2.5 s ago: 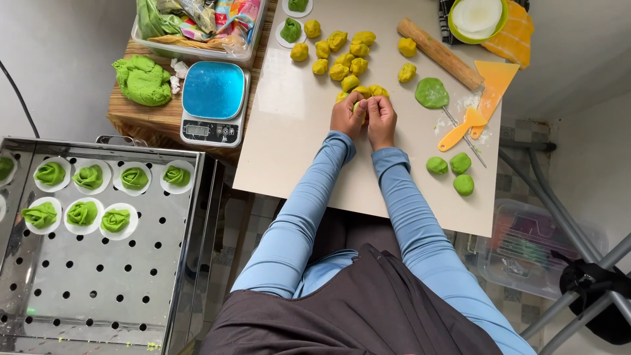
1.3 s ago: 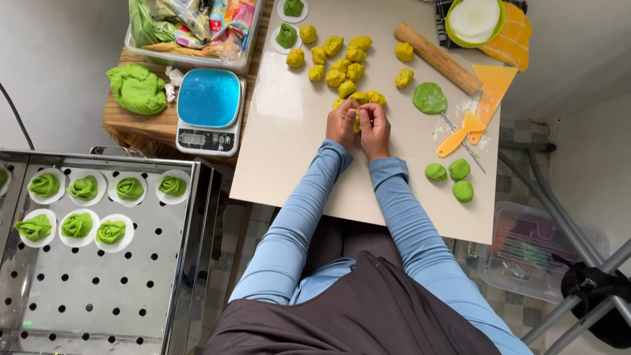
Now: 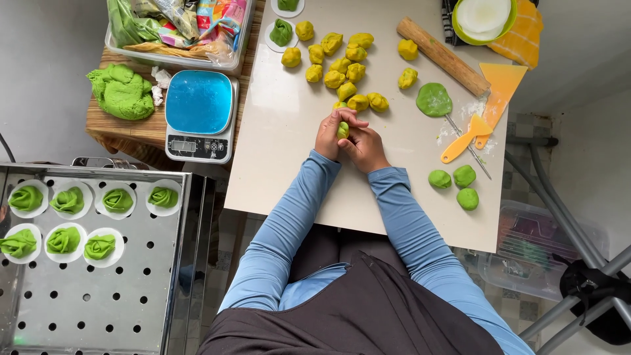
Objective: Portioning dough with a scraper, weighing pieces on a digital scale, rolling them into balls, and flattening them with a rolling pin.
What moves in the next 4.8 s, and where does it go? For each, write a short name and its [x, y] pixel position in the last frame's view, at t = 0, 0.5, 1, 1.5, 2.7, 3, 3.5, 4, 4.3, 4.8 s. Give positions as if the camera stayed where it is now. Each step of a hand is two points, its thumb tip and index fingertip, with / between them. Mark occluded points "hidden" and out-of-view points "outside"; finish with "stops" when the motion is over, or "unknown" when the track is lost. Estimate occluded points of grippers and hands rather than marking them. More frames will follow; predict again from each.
yellow dough ball: [343, 129] [344, 119] [345, 119] [338, 130] [348, 122] [347, 117] [339, 121] [325, 117] [342, 123] [344, 123]
left hand: [335, 110]/[359, 123] [354, 121]/[354, 99] [344, 110]/[356, 113] [349, 117]/[350, 119] [344, 125]/[346, 104] [333, 107]/[341, 110] [356, 115]/[347, 114] [343, 107]/[339, 114] [324, 117]/[350, 105] [335, 131]/[347, 92]
right hand: [337, 140]/[344, 140] [355, 121]/[349, 136] [345, 131]/[348, 133] [344, 127]/[346, 146] [348, 126]/[355, 134] [343, 125]/[353, 124] [342, 126]/[352, 137] [346, 123]/[347, 115] [340, 135]/[355, 124] [341, 131]/[349, 141]

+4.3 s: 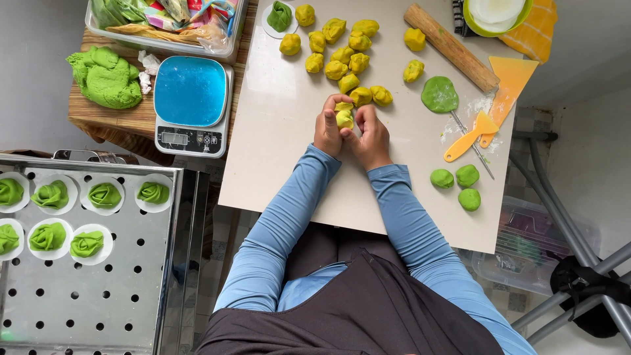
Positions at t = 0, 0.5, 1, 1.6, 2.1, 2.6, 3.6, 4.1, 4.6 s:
yellow dough ball: [344, 118] [346, 118] [346, 109] [355, 110] [339, 125] [344, 114] [361, 112] stops
left hand: [325, 111]/[352, 99] [336, 128]/[349, 85] [346, 106]/[351, 100] [355, 116]/[356, 98] [364, 116]/[345, 112] [338, 134]/[345, 91] [358, 115]/[361, 98] [363, 118]/[360, 95] [365, 118]/[360, 92]
right hand: [342, 131]/[357, 119] [343, 126]/[351, 136] [349, 121]/[355, 126] [364, 110]/[359, 130] [349, 121]/[354, 141] [345, 123]/[353, 131] [356, 119]/[364, 117] [367, 110]/[364, 100] [369, 109]/[362, 101]

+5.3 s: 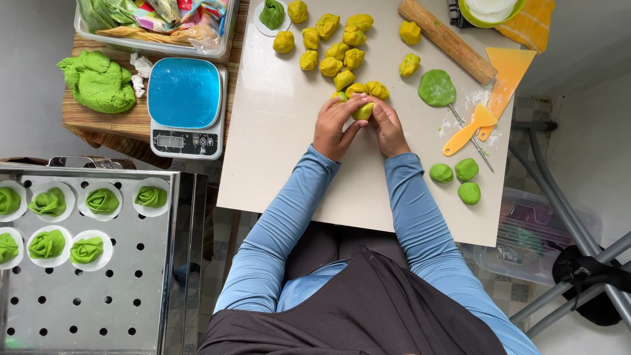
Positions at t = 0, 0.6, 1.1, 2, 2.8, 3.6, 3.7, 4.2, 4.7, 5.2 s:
yellow dough ball: [363, 110] [365, 112] [362, 111] [358, 103] [364, 106] [345, 121] [348, 129] [334, 121] [328, 122] [336, 118]
left hand: [367, 121]/[365, 98] [366, 120]/[370, 99] [366, 120]/[364, 94] [353, 110]/[351, 87] [361, 115]/[357, 91] [359, 113]/[360, 107] [351, 110]/[354, 119] [318, 92]/[338, 107] [300, 100]/[330, 117] [325, 99]/[341, 112]
right hand: [376, 101]/[357, 96] [368, 108]/[369, 101] [372, 103]/[366, 95] [362, 107]/[363, 92] [373, 103]/[368, 96] [351, 117]/[361, 106] [349, 119]/[359, 108] [356, 110]/[352, 111] [336, 133]/[343, 125] [340, 120]/[354, 116]

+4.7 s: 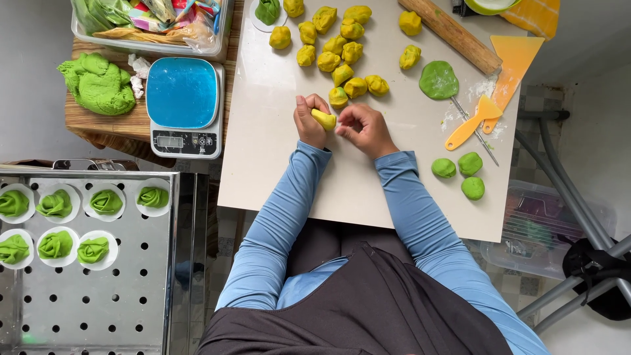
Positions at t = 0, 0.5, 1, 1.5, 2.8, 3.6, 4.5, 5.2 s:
yellow dough ball: [324, 119] [333, 116] [330, 125] [338, 112] [373, 118] hidden hidden hidden
left hand: [295, 99]/[327, 114] [321, 97]/[337, 109] [322, 95]/[339, 108] [337, 112]/[318, 84] [349, 103]/[358, 87] [324, 96]/[336, 93] [330, 98]/[338, 97] [332, 100]/[337, 100]
right hand: [332, 131]/[340, 123] [337, 117]/[351, 113] [327, 138]/[343, 121] [340, 116]/[342, 110] [358, 108]/[358, 97] [355, 130]/[368, 99] [350, 165]/[351, 143] [354, 160]/[359, 155]

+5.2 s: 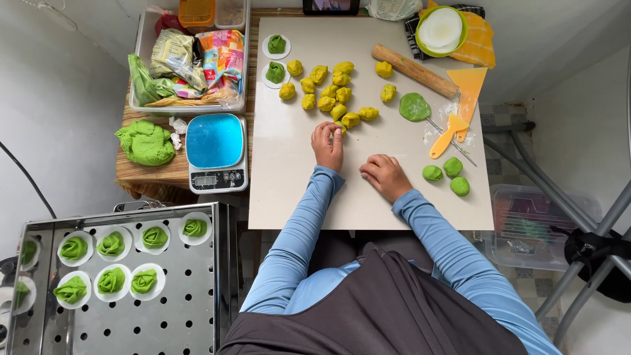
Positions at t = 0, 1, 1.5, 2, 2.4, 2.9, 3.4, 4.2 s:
right hand: [361, 174]/[364, 170] [353, 151]/[370, 149] [357, 166]/[372, 179] [349, 139]/[363, 137] [371, 164]/[378, 166] [351, 139]/[366, 138] [360, 180]/[365, 177] [360, 171]/[366, 169]

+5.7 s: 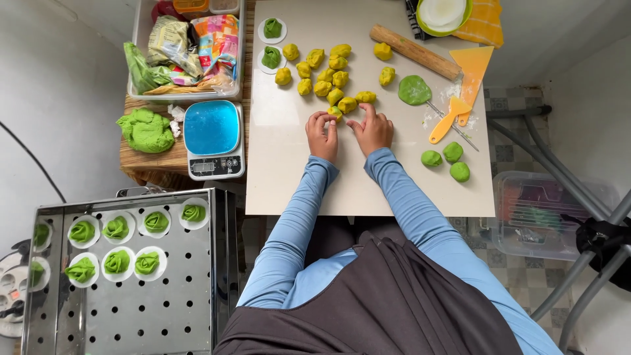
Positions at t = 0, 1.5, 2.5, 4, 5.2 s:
right hand: [345, 121]/[361, 107] [342, 142]/[356, 136] [345, 137]/[361, 141] [360, 143]/[361, 148] [343, 137]/[356, 135]

